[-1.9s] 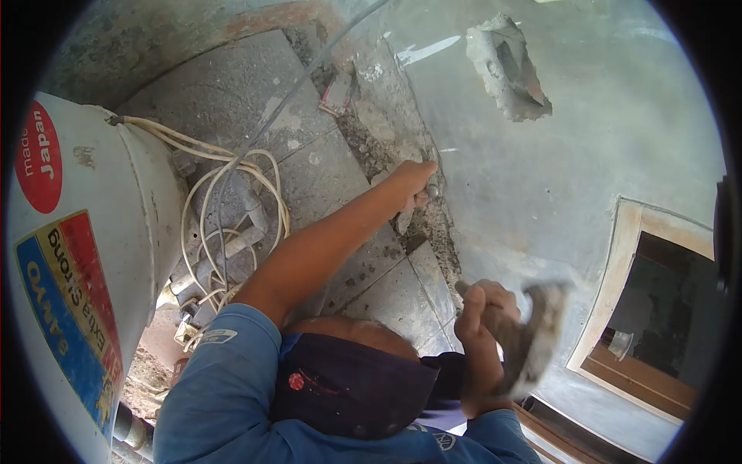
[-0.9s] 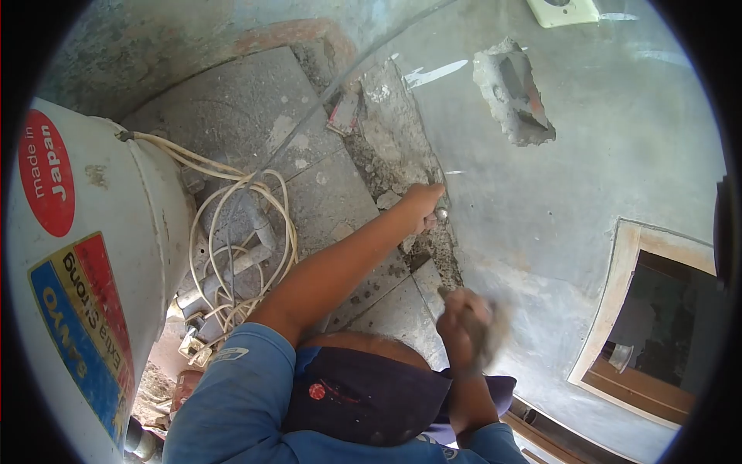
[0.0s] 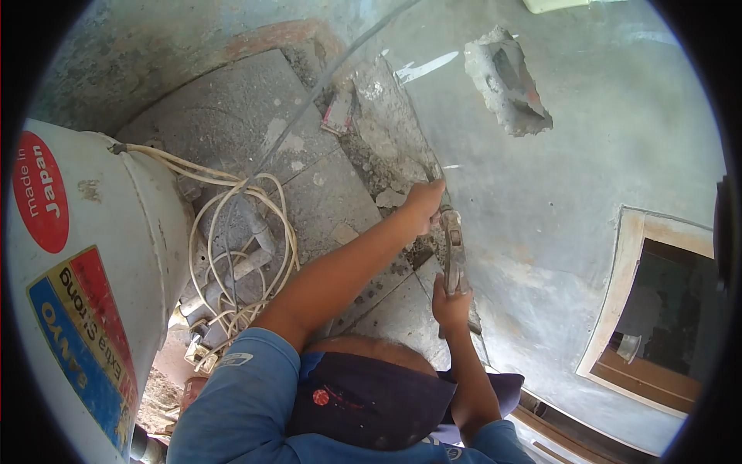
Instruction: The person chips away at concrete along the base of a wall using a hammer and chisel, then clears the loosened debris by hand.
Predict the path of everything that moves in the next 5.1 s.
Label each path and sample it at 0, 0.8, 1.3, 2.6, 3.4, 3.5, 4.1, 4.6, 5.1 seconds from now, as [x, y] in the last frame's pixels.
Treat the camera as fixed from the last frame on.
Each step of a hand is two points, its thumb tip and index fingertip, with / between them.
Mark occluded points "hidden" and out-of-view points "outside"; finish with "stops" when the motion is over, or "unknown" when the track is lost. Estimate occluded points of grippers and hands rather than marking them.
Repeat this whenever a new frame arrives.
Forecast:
claw hammer with wooden handle: [453, 253] [473, 263] [445, 258] [463, 262] [435, 245] [455, 246] [484, 293] [440, 232] [436, 233]
chisel with green handle: [444, 206] [447, 208] [419, 211] [389, 220] [416, 198] [418, 193] [422, 189] stops
left hand: [442, 182]/[438, 195] [443, 184]/[440, 198] [413, 193]/[411, 203] [392, 224]/[379, 231] [418, 174]/[416, 182] stops
right hand: [443, 281]/[444, 279] [454, 278]/[459, 276] [429, 279]/[433, 275] [440, 273]/[448, 268] [427, 257]/[428, 256] [441, 265]/[441, 266] [452, 259]/[447, 264] [428, 249]/[432, 253] [430, 254]/[428, 256]

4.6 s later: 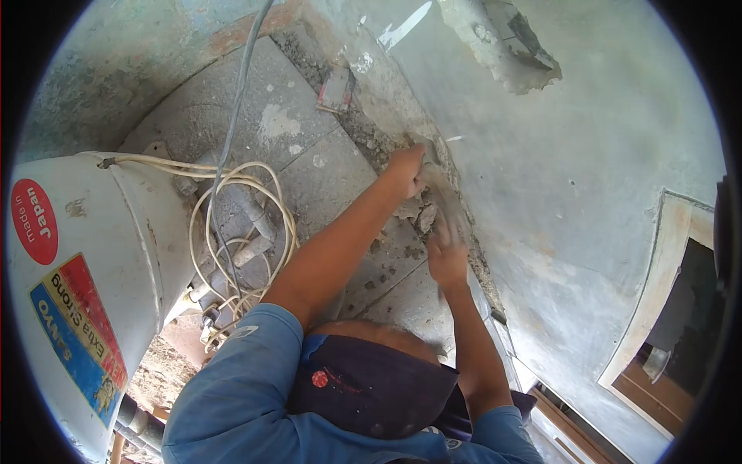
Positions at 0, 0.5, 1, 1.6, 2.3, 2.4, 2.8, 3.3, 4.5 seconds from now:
claw hammer with wooden handle: [446, 215] [445, 215] [445, 216] [552, 310] [445, 228] [454, 232] [541, 276] [474, 226] [447, 215]
chisel with green handle: [425, 162] [423, 162] [415, 159] [423, 179] [431, 173] [430, 176] [430, 180] [429, 166] [430, 157]
left hand: [422, 144]/[420, 156] [420, 146]/[416, 159] [417, 142]/[418, 151] [424, 157]/[423, 170] [426, 154]/[427, 163] [426, 161]/[425, 169] [428, 158]/[427, 169] [423, 149]/[427, 158] [422, 139]/[427, 148]
right hand: [432, 234]/[438, 238] [438, 239]/[436, 241] [439, 235]/[443, 231] [501, 269]/[507, 279] [437, 244]/[440, 241] [442, 248]/[446, 243] [493, 256]/[494, 267] [448, 241]/[450, 243] [443, 224]/[447, 216]

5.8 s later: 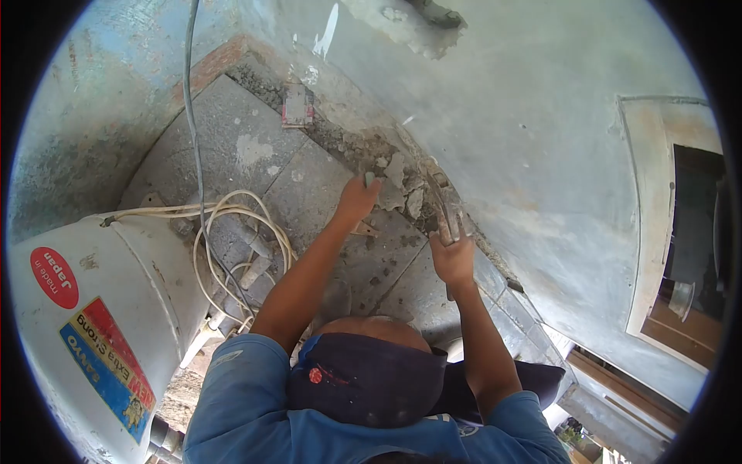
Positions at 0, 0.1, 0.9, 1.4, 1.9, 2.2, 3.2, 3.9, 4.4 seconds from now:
claw hammer with wooden handle: [446, 218] [445, 217] [432, 223] [379, 241] [358, 253] [389, 257] [452, 303] [452, 288] [443, 288]
chisel with green handle: [369, 177] [361, 164] [355, 169] [361, 158] [356, 155] [369, 182] [430, 229] [435, 227] [427, 219]
left hand: [380, 181]/[374, 189] [371, 167]/[358, 168] [358, 154]/[365, 171] [365, 143]/[371, 162] [356, 139]/[366, 158] [374, 173]/[371, 190] [438, 215]/[438, 231] [440, 214]/[441, 230] [432, 208]/[434, 225]
right hand: [437, 233]/[442, 244] [438, 234]/[443, 244] [421, 243]/[431, 236] [398, 260]/[416, 245] [385, 269]/[400, 251] [409, 281]/[422, 265] [477, 314]/[485, 300] [469, 305]/[478, 292] [466, 303]/[473, 289]

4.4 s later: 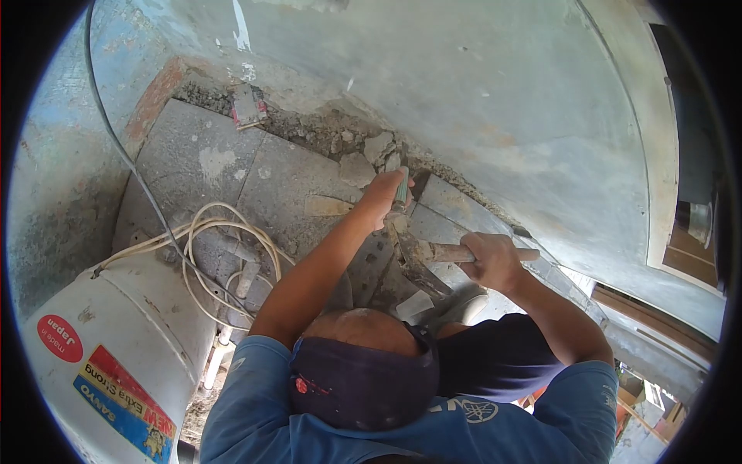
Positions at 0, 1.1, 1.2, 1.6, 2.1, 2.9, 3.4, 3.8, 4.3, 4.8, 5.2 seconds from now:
claw hammer with wooden handle: [435, 252] [317, 256] [295, 277] [318, 240] [290, 286] [319, 210] [299, 198] [309, 191] [299, 260] [297, 337] [292, 322]
chisel with green handle: [402, 182] [295, 139] [297, 138] [296, 136] [293, 136] [299, 129] [300, 124] [304, 121] stops
left hand: [405, 170]/[411, 186] [296, 117]/[307, 132] [295, 116]/[306, 131] [298, 123]/[307, 140] [294, 120]/[304, 137] [300, 114]/[311, 131] [295, 114]/[310, 125] [306, 112]/[317, 131] [305, 104]/[316, 119] stops
right hand: [464, 263]/[468, 247] [355, 257]/[356, 232] [338, 268]/[340, 242] [350, 254]/[357, 228] [341, 276]/[325, 252] [348, 224]/[358, 210] [336, 215]/[350, 191] [357, 209]/[367, 195] [357, 245]/[359, 232] [348, 272]/[345, 253] [342, 281]/[343, 262]

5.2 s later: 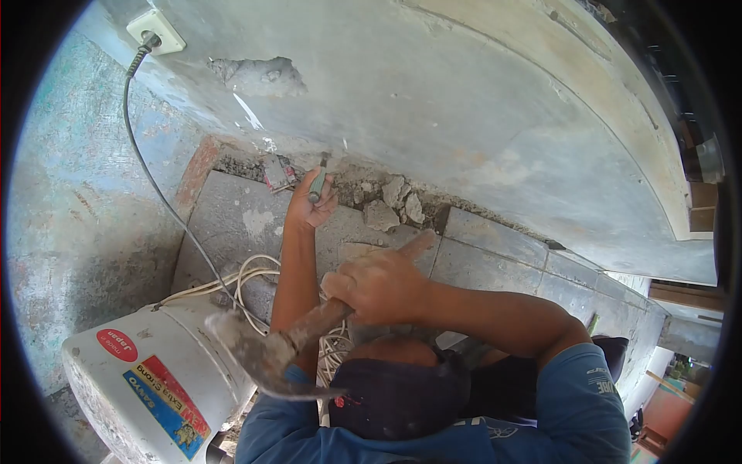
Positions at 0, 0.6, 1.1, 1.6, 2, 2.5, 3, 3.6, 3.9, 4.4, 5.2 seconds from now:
claw hammer with wooden handle: [300, 334] [350, 232] [322, 254] [343, 251] [358, 218] [372, 247] [331, 292] [349, 266] [334, 295] [363, 236] [390, 234]
chisel with green handle: [318, 181] [320, 180] [319, 178] [319, 176] [320, 174] [328, 197] [323, 196] [324, 195] [326, 190] [329, 187] [345, 186]
left hand: [314, 167]/[326, 178] [314, 164]/[324, 173] [319, 168]/[329, 178] [319, 161]/[328, 171] [317, 161]/[324, 168] [324, 183]/[335, 194] [318, 183]/[330, 193] [317, 180]/[331, 191] [322, 177]/[334, 186] [329, 171]/[337, 183] [342, 177]/[354, 187]
right hand: [342, 303]/[339, 286] [383, 242]/[387, 229] [363, 264]/[361, 246] [376, 251]/[376, 235] [384, 240]/[388, 225] [396, 266]/[403, 249] [378, 288]/[371, 269] [381, 276]/[371, 258] [380, 276]/[373, 260] [392, 258]/[390, 240] [403, 262]/[407, 245]

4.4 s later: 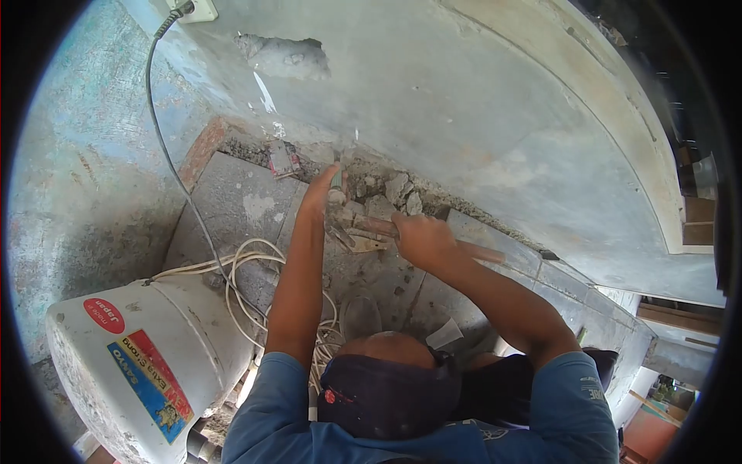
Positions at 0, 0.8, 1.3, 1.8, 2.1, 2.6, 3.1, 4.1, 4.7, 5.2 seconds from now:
claw hammer with wooden handle: [368, 225] [393, 225] [395, 225] [385, 218] [388, 219] [379, 232] [378, 217] [390, 222] [397, 208] [413, 200]
chisel with green handle: [336, 175] [351, 177] hidden hidden hidden [348, 175] [344, 166] [350, 179] [361, 166] [369, 164]
left hand: [337, 160]/[344, 172] [350, 167]/[360, 178] [361, 178]/[372, 176] [361, 169]/[364, 176] [346, 168]/[353, 172] [340, 165]/[352, 172] [341, 158]/[351, 164] [343, 165]/[354, 173] [353, 151]/[363, 161] [356, 153]/[363, 158]
right hand: [393, 249]/[393, 231] [405, 253]/[409, 237] [403, 241]/[410, 226] [402, 243]/[408, 224] [404, 242]/[411, 224] [397, 247]/[403, 227] [394, 237]/[400, 226] [405, 241]/[413, 228] [410, 235]/[413, 223] [414, 228]/[417, 216]

